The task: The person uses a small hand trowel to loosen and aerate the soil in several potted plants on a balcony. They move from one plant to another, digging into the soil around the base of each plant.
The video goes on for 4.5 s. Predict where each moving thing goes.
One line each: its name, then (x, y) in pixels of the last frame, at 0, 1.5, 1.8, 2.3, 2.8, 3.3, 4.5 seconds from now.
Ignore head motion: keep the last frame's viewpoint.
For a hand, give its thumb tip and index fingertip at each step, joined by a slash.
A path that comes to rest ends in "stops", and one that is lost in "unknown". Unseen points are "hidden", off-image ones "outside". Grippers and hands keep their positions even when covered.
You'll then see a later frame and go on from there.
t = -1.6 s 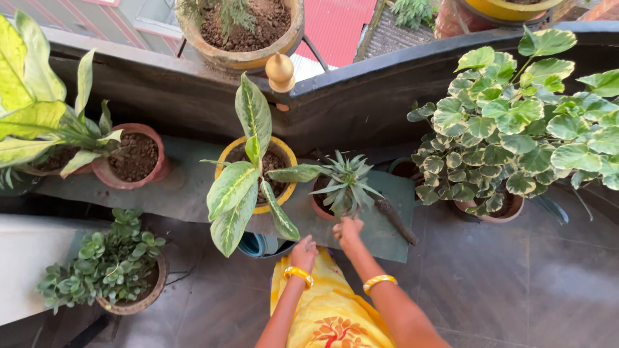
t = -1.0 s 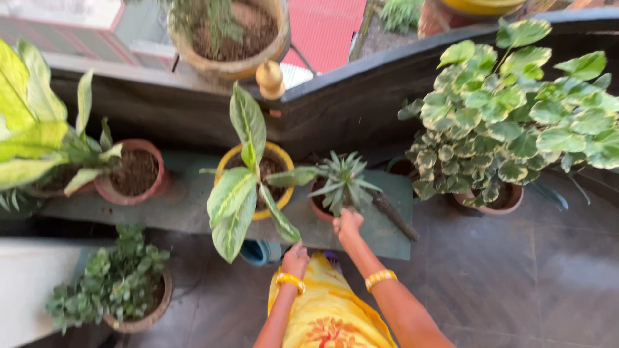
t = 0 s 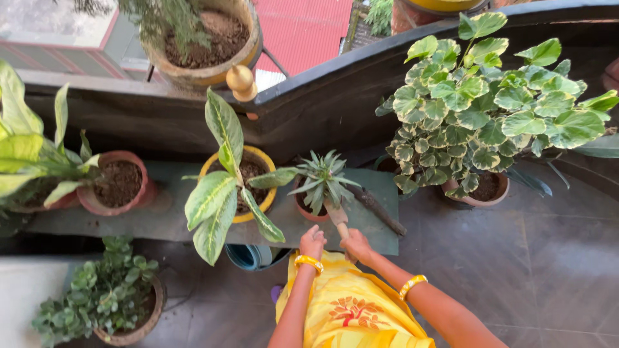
small hand trowel with wooden handle: (339, 221) (342, 205) (336, 208) (330, 212) (324, 211) hidden (338, 195)
left hand: (321, 231)/(317, 222) (294, 247)/(290, 240) (297, 245)/(293, 238) (298, 241)/(293, 234) (300, 237)/(295, 229) stops
right hand: (341, 243)/(344, 242) (352, 207)/(348, 207) (337, 212)/(343, 210) (330, 213)/(337, 212) (329, 216)/(322, 210) (318, 210)/(323, 206) (343, 197)/(338, 194)

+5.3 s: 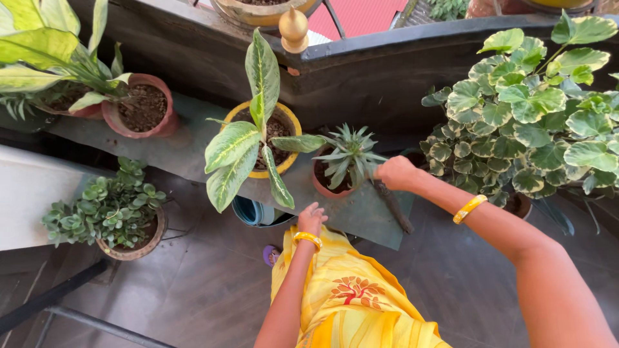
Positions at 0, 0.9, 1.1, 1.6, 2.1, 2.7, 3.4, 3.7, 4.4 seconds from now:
small hand trowel with wooden handle: (371, 171) hidden hidden hidden (354, 182) (361, 184) (364, 200) (366, 203) (374, 235)
left hand: (320, 208)/(317, 199) (293, 217)/(291, 209) (283, 222)/(283, 213) (274, 223)/(275, 214) (284, 220)/(285, 211) (320, 211)/(318, 200) (338, 205)/(339, 204) (343, 211)/(341, 200) (333, 223)/(330, 211)
right hand: (389, 180)/(386, 179) (341, 186)/(336, 194) (338, 186)/(330, 195) (343, 180)/(331, 188) (355, 174)/(353, 182) (359, 175)/(357, 185) (362, 208)/(369, 219) (363, 215)/(375, 222) (375, 240)/(384, 255)

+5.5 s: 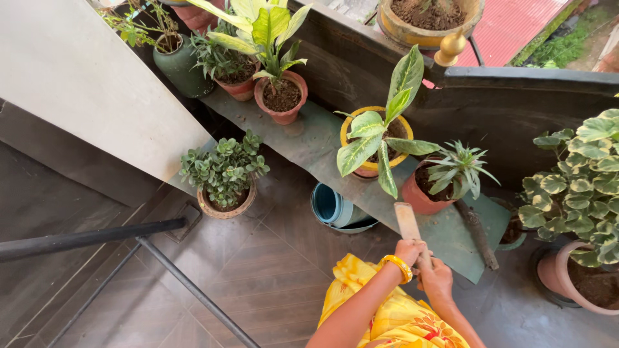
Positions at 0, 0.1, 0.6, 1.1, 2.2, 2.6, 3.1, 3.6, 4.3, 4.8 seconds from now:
small hand trowel with wooden handle: (413, 238) (411, 235) (438, 236) (419, 231) (313, 207) (315, 181) (313, 156) (301, 148) (266, 112) (285, 98)
left hand: (424, 243)/(427, 244) (424, 239)/(427, 240) (450, 241)/(452, 240) (436, 241)/(427, 238) (322, 208)/(328, 210) (306, 185)/(311, 181) (305, 166)/(305, 162) (286, 152)/(286, 149) (259, 136)/(261, 134) (259, 106)/(260, 105)
right hand: (420, 256)/(420, 266) (417, 256)/(419, 266) (441, 258)/(441, 266) (430, 260)/(432, 258) (318, 227)/(318, 226) (316, 201)/(318, 199) (312, 172)/(314, 174) (301, 164)/(303, 164) (265, 124)/(268, 123) (285, 106)/(288, 108)

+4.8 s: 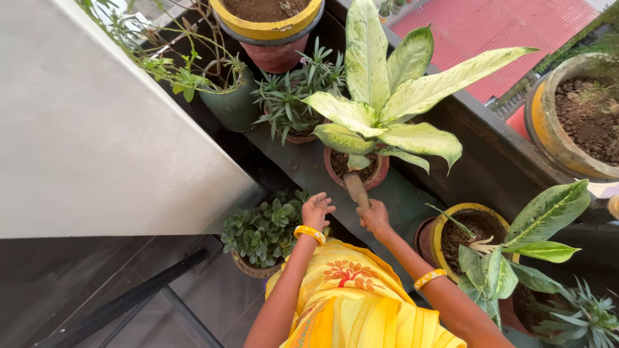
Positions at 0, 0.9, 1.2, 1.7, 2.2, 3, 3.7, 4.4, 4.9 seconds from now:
small hand trowel with wooden handle: (360, 196) (358, 189) (332, 156) (347, 110) (338, 127) stops
left hand: (324, 201)/(324, 194) (324, 194)/(323, 188) (325, 190)/(322, 183) (338, 131)/(343, 114) (300, 114)/(306, 98) (295, 124)/(300, 106) (330, 189)/(324, 179) (330, 184)/(324, 175) (317, 170)/(304, 159)
right hand: (359, 209)/(360, 210) (362, 206)/(359, 197) (332, 170)/(332, 167) (348, 119)/(351, 127) (350, 141)/(359, 145) (344, 131)/(345, 128) (329, 130)/(338, 136) (332, 128)/(336, 132) (337, 132)/(341, 129)

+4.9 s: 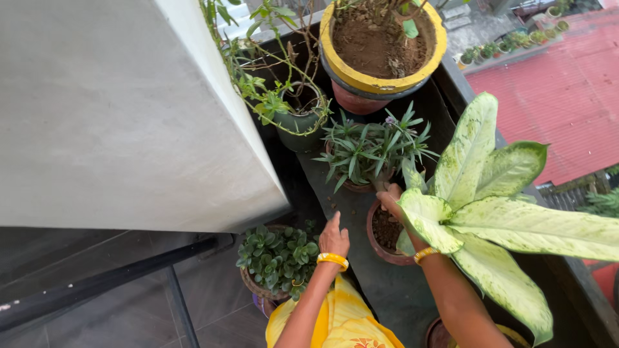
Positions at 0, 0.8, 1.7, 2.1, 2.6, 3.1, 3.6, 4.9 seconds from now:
small hand trowel with wooden handle: (380, 185) (367, 193) (358, 190) (345, 193) (341, 195) (334, 192) (332, 178) (362, 194)
left hand: (346, 229)/(337, 212) (291, 190)/(278, 164) (270, 159)/(254, 136) (269, 156)/(252, 135) (270, 158)/(250, 139) (255, 155)/(247, 132) (255, 157)/(250, 133) (265, 151)/(246, 127)
right hand: (379, 194)/(384, 191) (373, 198)/(372, 202) (357, 203)/(365, 206) (350, 211)/(345, 197) (346, 212)/(345, 201) (333, 200)/(336, 198) (332, 182)/(330, 183) (355, 217)/(359, 206)

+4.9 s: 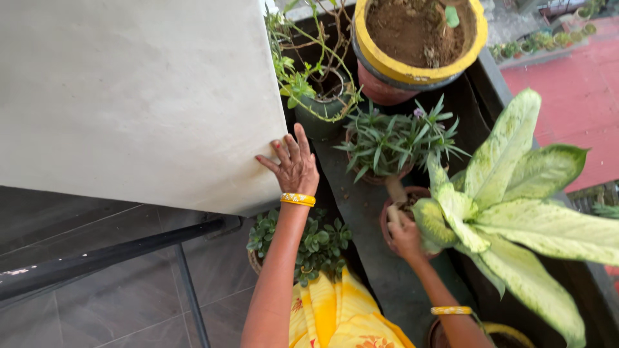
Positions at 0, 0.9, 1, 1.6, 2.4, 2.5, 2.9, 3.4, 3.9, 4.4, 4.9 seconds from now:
small hand trowel with wooden handle: (397, 196) (419, 198) (423, 194) (404, 205) (399, 204) (397, 204) (391, 206) hidden hidden hidden (389, 222)
left hand: (310, 150)/(297, 125) (367, 218)/(366, 190) (367, 208)/(371, 185) (353, 219)/(359, 198) (350, 220)/(358, 194) (349, 221)/(356, 196) (349, 220)/(356, 197) (346, 221)/(355, 197) (346, 225)/(354, 198) stops
right hand: (390, 219)/(393, 208) (420, 209)/(423, 207) (423, 209)/(426, 205) (405, 221)/(405, 214) (396, 216)/(398, 213) (396, 208)/(397, 208) (394, 210)/(394, 210) (389, 205)/(388, 203) (387, 208)/(389, 203) (390, 215)/(392, 216) (384, 218)/(392, 224)

